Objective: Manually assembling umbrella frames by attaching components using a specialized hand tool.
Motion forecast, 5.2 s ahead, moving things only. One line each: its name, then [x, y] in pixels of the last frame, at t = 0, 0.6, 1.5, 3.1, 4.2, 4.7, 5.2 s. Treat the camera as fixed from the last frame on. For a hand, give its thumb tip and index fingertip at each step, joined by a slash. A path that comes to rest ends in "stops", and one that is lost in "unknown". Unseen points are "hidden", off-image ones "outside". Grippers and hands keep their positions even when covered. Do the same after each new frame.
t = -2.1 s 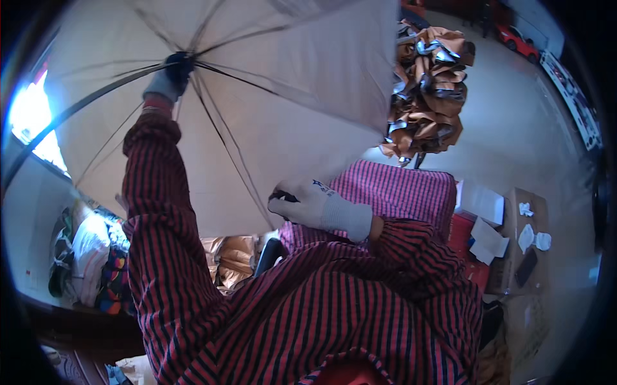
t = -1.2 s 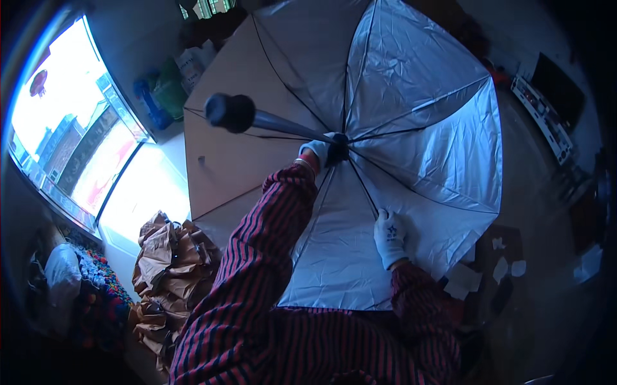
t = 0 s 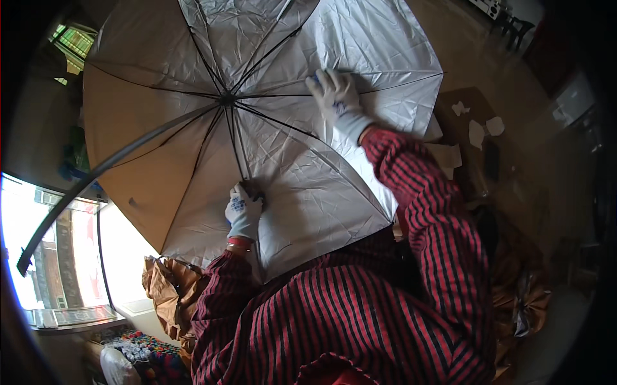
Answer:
brown umbrella with silver lining: [228, 100] [211, 99] [196, 106] [212, 108] [218, 111] stops
red tagging gun: hidden hidden hidden [488, 148] [256, 168] [260, 163] [261, 162]
left hand: [260, 197]/[239, 185] [240, 196]/[226, 185] [228, 197]/[221, 194] [246, 197]/[234, 192] [232, 177]/[230, 172] stops
right hand: [317, 93]/[309, 82] [313, 78]/[308, 64] [414, 219]/[421, 217] [464, 148]/[468, 138] [245, 174]/[248, 181] [250, 173]/[248, 168] [256, 164]/[247, 170]

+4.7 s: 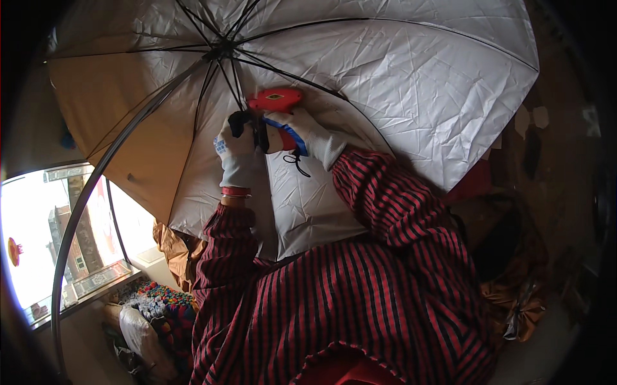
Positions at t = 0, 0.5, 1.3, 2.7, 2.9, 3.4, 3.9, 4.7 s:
brown umbrella with silver lining: [224, 50] [223, 53] [220, 54] [209, 49] [212, 50] [207, 53] [221, 49] [211, 53]
red tagging gun: [277, 106] [278, 105] [272, 106] [291, 100] [294, 100] [258, 110] [274, 103] [263, 101]
left hand: [245, 121]/[243, 115] [243, 123]/[243, 118] [241, 124]/[242, 116] [249, 128]/[225, 113] [246, 140]/[232, 131] [235, 119]/[231, 112] [235, 117]/[235, 111] [235, 116]/[237, 110]
right hand: [264, 119]/[264, 111] [272, 108]/[262, 115] [261, 109]/[255, 118] [286, 108]/[282, 102] [283, 114]/[280, 109] [250, 116]/[251, 118] [265, 124]/[257, 113] [253, 111]/[245, 118]

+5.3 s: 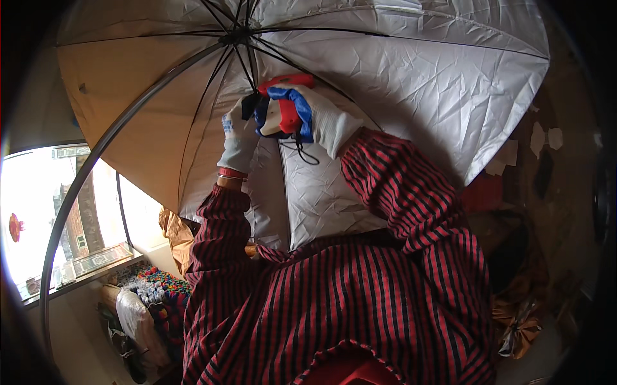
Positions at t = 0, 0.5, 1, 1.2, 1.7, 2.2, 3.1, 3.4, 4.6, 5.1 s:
brown umbrella with silver lining: [239, 37] [238, 38] [222, 26] [226, 35] [242, 42] [244, 36] [238, 41] [248, 38] [240, 40] [247, 41]
red tagging gun: [287, 90] [287, 90] [290, 112] [306, 112] [351, 72] [300, 87] [293, 93] [300, 93] [294, 86] [295, 85]
left hand: [261, 112]/[260, 97] [265, 105]/[262, 96] [202, 89]/[190, 82] [272, 113]/[250, 102] [291, 123]/[278, 116] [271, 113]/[269, 107] [266, 108]/[267, 103] [270, 106]/[271, 101] stops
right hand: [264, 101]/[261, 104] [283, 91]/[277, 104] [280, 129]/[277, 127] [294, 124]/[295, 114] [330, 82]/[333, 79] [287, 96]/[287, 95] [285, 102]/[288, 96] [287, 102]/[288, 98] [286, 88]/[277, 102] [285, 94]/[281, 103]

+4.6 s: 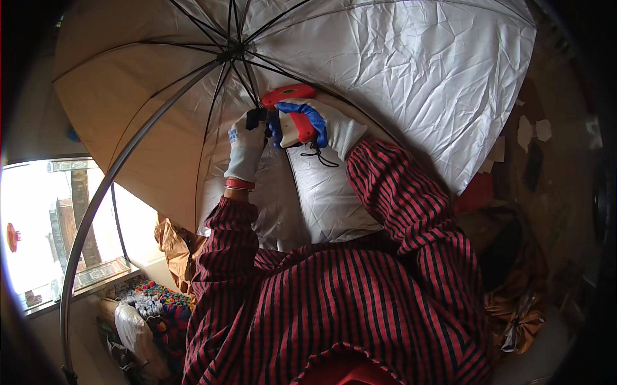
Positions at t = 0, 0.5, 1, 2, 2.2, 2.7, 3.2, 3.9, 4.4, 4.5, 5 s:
brown umbrella with silver lining: [234, 52] [241, 53] [216, 35] [251, 44] [250, 44] [250, 44] [252, 46] [254, 44] [231, 31] [235, 40] [252, 54]
red tagging gun: [290, 99] [291, 97] [290, 129] [298, 106] [297, 107] [299, 107] [302, 106] [295, 100] [289, 114] [284, 114] [312, 109]
left hand: [264, 115]/[265, 114] [266, 117]/[265, 115] [209, 102]/[203, 101] [263, 115]/[264, 109] [263, 115]/[265, 109] [263, 117]/[263, 111] [265, 118]/[268, 113] [267, 119]/[267, 109] [216, 101]/[210, 93] [205, 100]/[195, 90] [267, 148]/[253, 141]
right hand: [282, 101]/[273, 115] [281, 107]/[277, 116] [289, 143]/[278, 149] [287, 118]/[286, 118] [287, 119]/[286, 116] [287, 116]/[283, 112] [296, 113]/[284, 116] [274, 119]/[270, 118] [280, 124]/[273, 128] [279, 132]/[271, 130] [303, 121]/[299, 115]

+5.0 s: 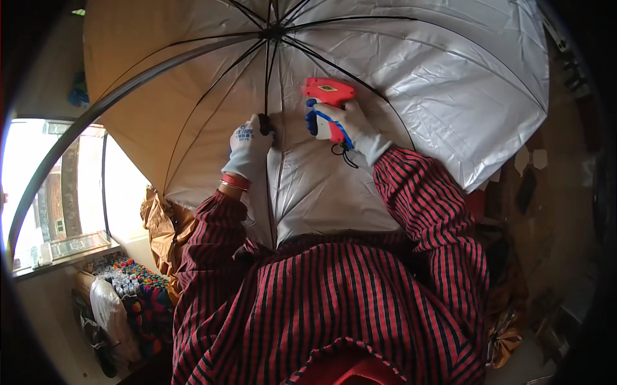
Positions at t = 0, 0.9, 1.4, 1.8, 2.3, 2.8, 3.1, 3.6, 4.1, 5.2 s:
brown umbrella with silver lining: [274, 34] [288, 27] [282, 27] [281, 29] [282, 30] [267, 12] [278, 33] [282, 34] [278, 35] [275, 37]
red tagging gun: [329, 95] [324, 95] [319, 95] [319, 95] [317, 90] [313, 109] [334, 99] [326, 96] [314, 105] [315, 101]
left hand: [272, 130]/[259, 122] [290, 101]/[287, 96] [283, 102]/[282, 97] [283, 104]/[282, 98] [287, 105]/[287, 100] [232, 78]/[225, 73] [283, 110]/[256, 83] [290, 113]/[282, 103] [285, 107]/[282, 104] [279, 108]/[281, 105]
right hand: [318, 106]/[314, 100] [312, 102]/[309, 104] [306, 102]/[304, 98] [313, 108]/[298, 108] [303, 95]/[295, 103] [311, 114]/[297, 119] [326, 110]/[314, 107] [313, 103]/[311, 97] [302, 111]/[301, 112] [308, 105]/[296, 108]

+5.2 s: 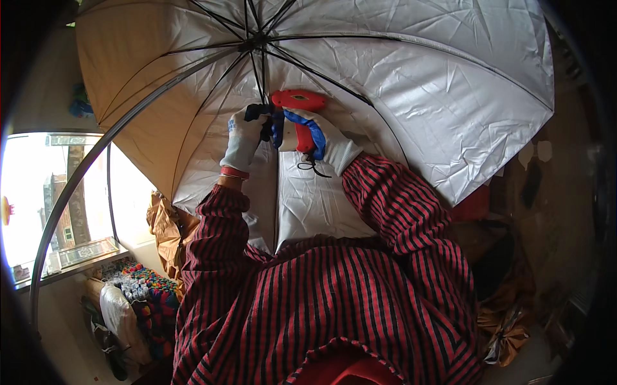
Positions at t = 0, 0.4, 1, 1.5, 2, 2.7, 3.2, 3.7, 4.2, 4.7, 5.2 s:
brown umbrella with silver lining: [256, 42] [256, 41] [256, 43] [236, 29] [246, 43] [251, 39] [255, 38] [256, 39] [253, 39] [255, 39] [256, 23]
red tagging gun: [299, 105] [298, 104] [288, 101] [277, 111] [339, 87] [298, 95] [294, 104] [299, 100] [295, 96] [306, 107] [291, 106]
left hand: [265, 113]/[268, 110] [265, 113]/[269, 108] [262, 117]/[263, 109] [204, 84]/[194, 79] [281, 126]/[267, 112] [264, 112]/[262, 105] [266, 110]/[265, 105] [264, 110]/[266, 107] [263, 110]/[265, 106] [262, 113]/[257, 105] [219, 80]/[201, 71]
right hand: [291, 109]/[280, 113] [287, 108]/[276, 114] [274, 104]/[268, 113] [271, 122]/[262, 124] [316, 95]/[319, 89] [284, 101]/[284, 101] [280, 112]/[281, 115] [294, 105]/[284, 107] [281, 100]/[272, 109] [297, 116]/[285, 119] [281, 121]/[272, 123]

